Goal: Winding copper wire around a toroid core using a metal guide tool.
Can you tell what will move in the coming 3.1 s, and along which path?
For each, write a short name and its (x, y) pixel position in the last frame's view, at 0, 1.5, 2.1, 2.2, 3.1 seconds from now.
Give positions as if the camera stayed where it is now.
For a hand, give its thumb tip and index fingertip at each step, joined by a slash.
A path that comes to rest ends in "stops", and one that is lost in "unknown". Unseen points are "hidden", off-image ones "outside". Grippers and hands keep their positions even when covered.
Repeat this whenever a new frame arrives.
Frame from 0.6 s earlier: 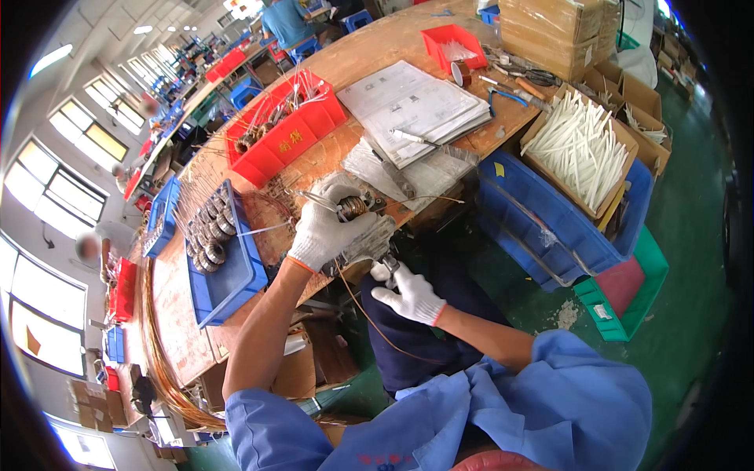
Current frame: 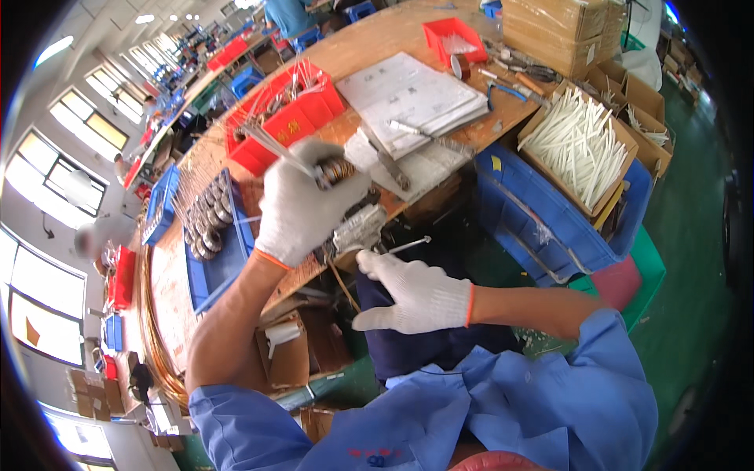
toroid core wound with copper wire: (333, 172) (335, 200) (341, 202) (340, 203) (342, 197)
metal vise handle: (403, 247) (401, 240) (378, 259) (380, 258) (402, 247)
left hand: (364, 182)/(338, 160) (331, 181)/(332, 188) (323, 186)/(326, 186) (328, 181)/(334, 185) (317, 187)/(322, 184)
right hand: (365, 312)/(366, 258) (420, 219)/(406, 224) (337, 299)/(339, 296) (339, 290)/(343, 287) (376, 173)/(371, 167)

